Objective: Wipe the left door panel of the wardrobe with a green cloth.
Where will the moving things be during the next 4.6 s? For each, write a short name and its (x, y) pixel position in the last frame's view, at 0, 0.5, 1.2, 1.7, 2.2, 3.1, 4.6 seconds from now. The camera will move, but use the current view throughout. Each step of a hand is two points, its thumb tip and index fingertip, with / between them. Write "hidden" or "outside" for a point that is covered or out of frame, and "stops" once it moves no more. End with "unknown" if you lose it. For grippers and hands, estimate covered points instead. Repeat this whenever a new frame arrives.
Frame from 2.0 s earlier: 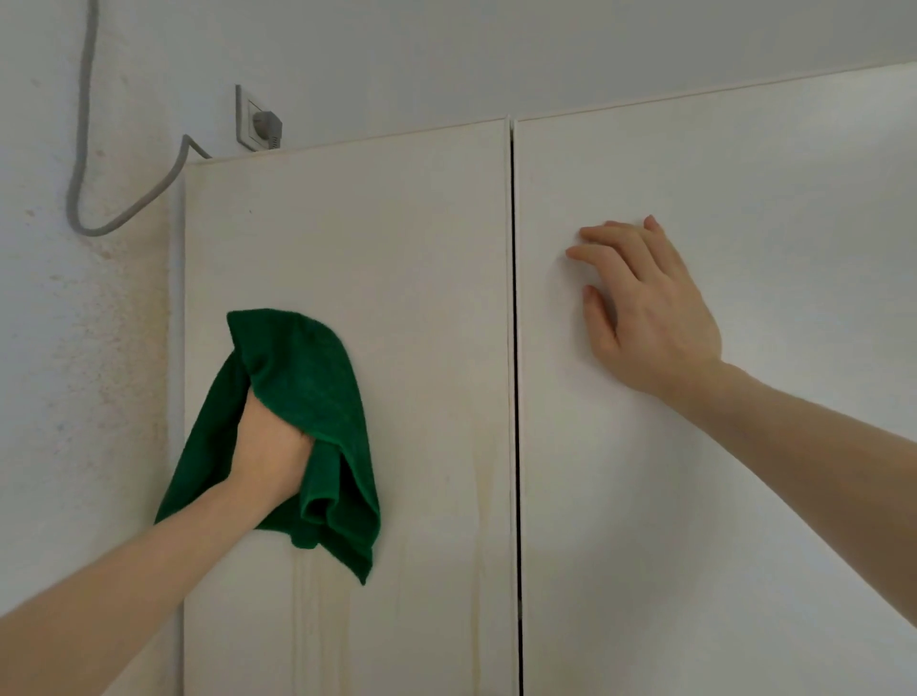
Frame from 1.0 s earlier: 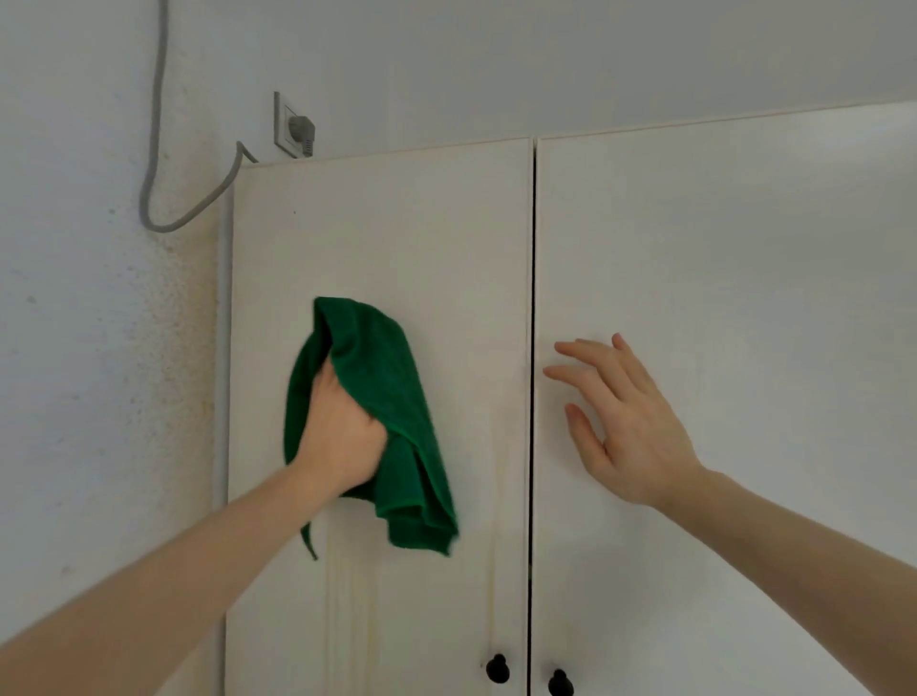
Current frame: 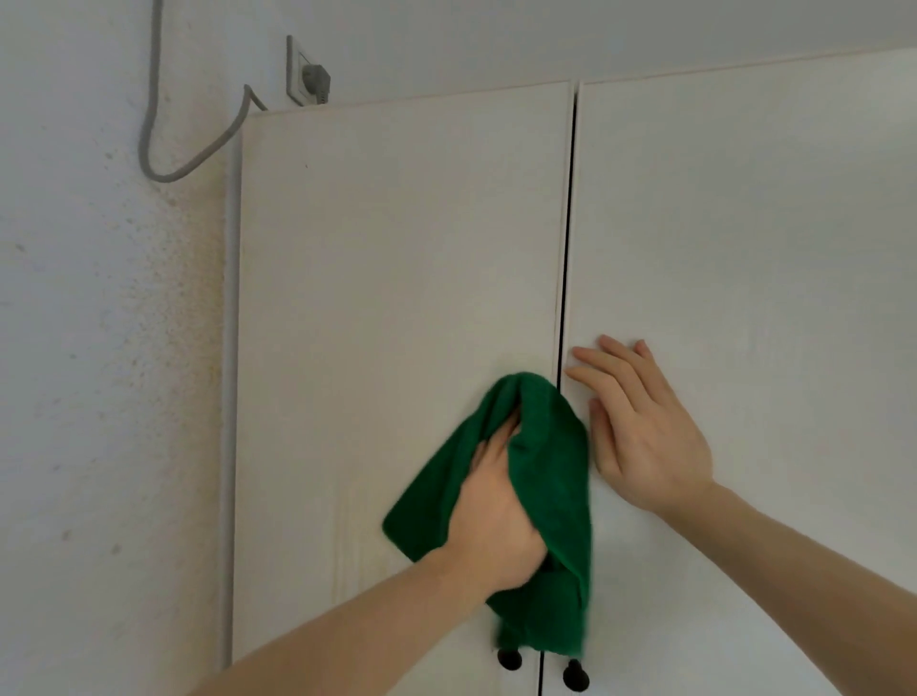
green cloth: (516, 495) (474, 602) (263, 386) (301, 499) (423, 507) (282, 488) (272, 524)
left hand: (567, 470)/(549, 425) (502, 608)/(514, 548) (274, 371)/(287, 387) (323, 494)/(325, 501) (465, 511)/(430, 444) (310, 459)/(328, 466) (302, 505)/(308, 492)
right hand: (603, 402)/(579, 363) (609, 404)/(580, 370) (610, 404)/(582, 375) stops

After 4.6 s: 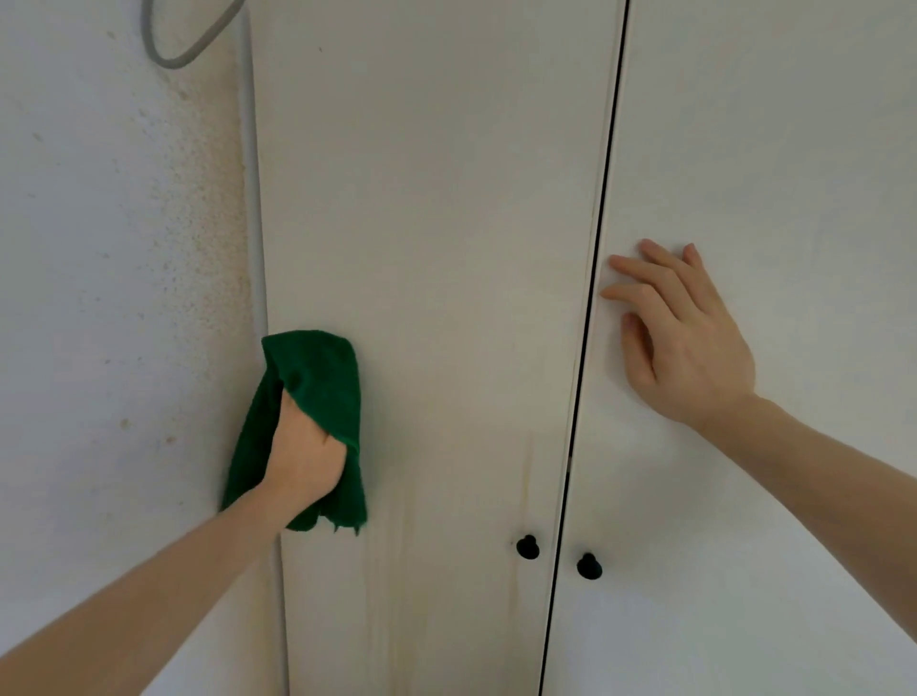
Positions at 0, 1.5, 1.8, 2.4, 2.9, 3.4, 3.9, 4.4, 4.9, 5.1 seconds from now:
green cloth: (307, 423) (327, 467) (356, 490) (551, 588) (366, 548) (389, 559) (532, 674) (490, 520) (472, 619) (429, 661)
left hand: (334, 409)/(339, 397) (355, 448)/(355, 437) (384, 496)/(378, 474) (566, 563)/(575, 517) (380, 535)/(389, 543) (412, 557)/(419, 557) (544, 651)/(547, 593) (529, 510)/(527, 453) (469, 615)/(481, 570) (426, 658)/(436, 616)
right hand: (644, 311)/(620, 289) (626, 451)/(600, 423) (620, 444)/(597, 418) (618, 445)/(597, 420) (625, 446)/(602, 424) (622, 442)/(601, 429) stops

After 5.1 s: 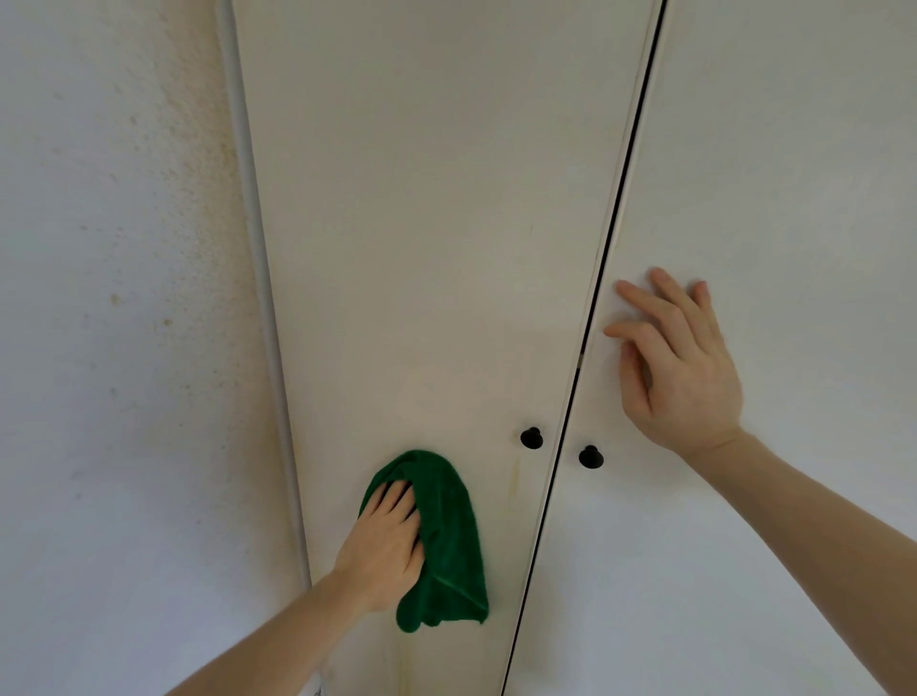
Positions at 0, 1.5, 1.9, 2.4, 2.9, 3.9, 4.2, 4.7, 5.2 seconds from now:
green cloth: (433, 534) (547, 558) (380, 506) (381, 483) (520, 552) (393, 525) (462, 571) (471, 586) (344, 523)
left hand: (430, 531)/(439, 498) (547, 534)/(543, 485) (408, 493)/(407, 472) (397, 474)/(397, 462) (551, 560)/(547, 519) (410, 506)/(385, 493) (471, 543)/(441, 519) (458, 567)/(457, 545) (367, 512)/(347, 507)
right hand: (644, 340)/(623, 328) (635, 357)/(618, 344) (627, 504)/(609, 461) (629, 491)/(637, 436) stops

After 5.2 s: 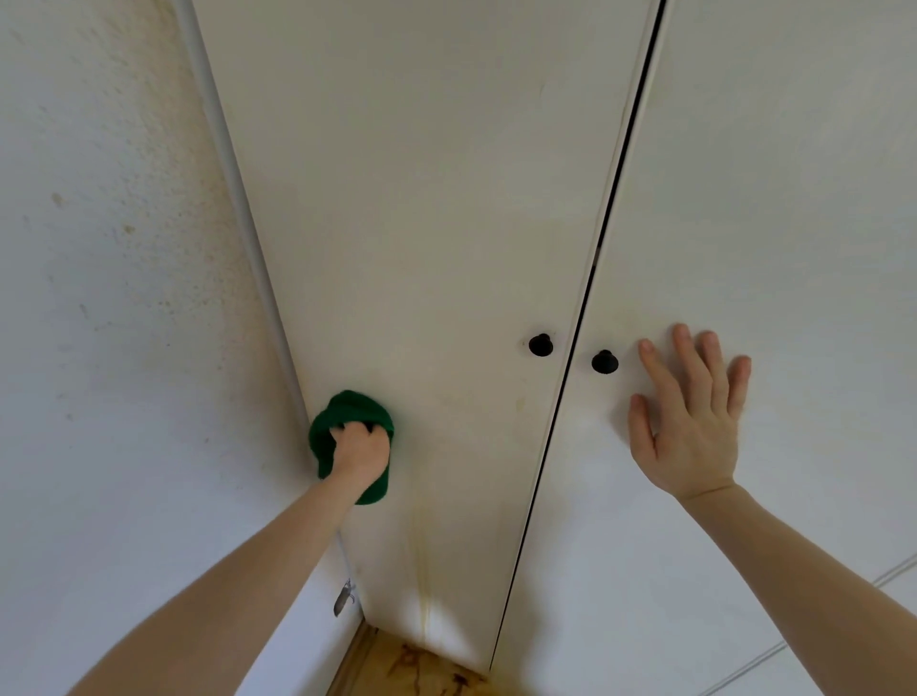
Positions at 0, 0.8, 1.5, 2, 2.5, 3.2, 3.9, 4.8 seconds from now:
green cloth: (352, 438) (554, 515) (506, 465) (483, 519) (347, 423) (406, 502) (536, 552) (409, 483)
left hand: (375, 427)/(355, 424) (544, 477)/(535, 490) (508, 438)/(501, 428) (476, 508)/(477, 501) (382, 415)/(358, 386) (412, 479)/(393, 483) (523, 529)/(518, 531) (418, 459)/(424, 475)
right hand: (647, 390)/(655, 339) (649, 390)/(657, 341) (653, 393)/(657, 341) (655, 412)/(657, 348) (620, 486)/(629, 418) (614, 460)/(651, 389) (627, 467)/(650, 392) (616, 458)/(651, 389)

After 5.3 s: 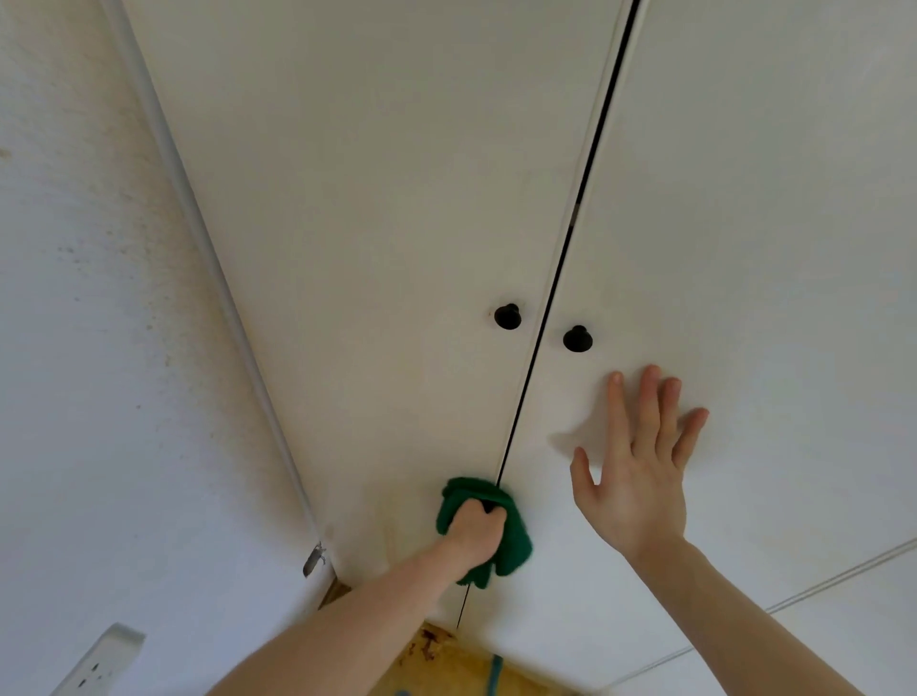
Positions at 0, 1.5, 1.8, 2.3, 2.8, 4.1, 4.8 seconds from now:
green cloth: (484, 525) (381, 513) (437, 540) (368, 467) (482, 488) (328, 514) (487, 594)
left hand: (497, 508)/(501, 520) (410, 493)/(407, 495) (459, 520)/(452, 509) (405, 443)/(395, 414) (531, 480)/(521, 428) (340, 484)/(348, 494) (495, 588)/(510, 560)
right hand: (586, 445)/(626, 374) (578, 591)/(582, 549) (608, 598)/(614, 556) (575, 541)/(613, 496) (546, 540)/(606, 487) (536, 548)/(602, 491) (534, 556)/(600, 497)

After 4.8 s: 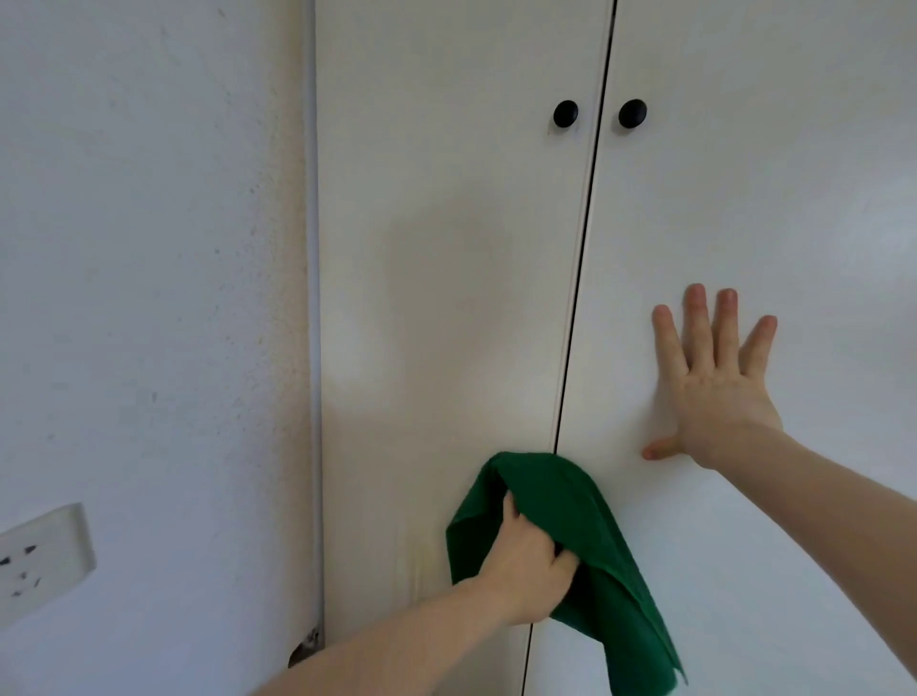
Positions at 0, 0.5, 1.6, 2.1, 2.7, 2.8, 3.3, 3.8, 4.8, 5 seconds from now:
green cloth: (562, 548) (375, 465) (484, 538) (361, 489) (491, 609) (521, 622) (406, 507) (398, 506) (437, 540) (373, 525)
left hand: (572, 532)/(588, 496) (395, 448)/(398, 455) (471, 489)/(476, 503) (385, 464)/(390, 487) (507, 563)/(509, 594) (530, 567)/(531, 591) (428, 467)/(430, 487) (421, 464)/(425, 485) (450, 494)/(447, 504) (402, 486)/(400, 499)

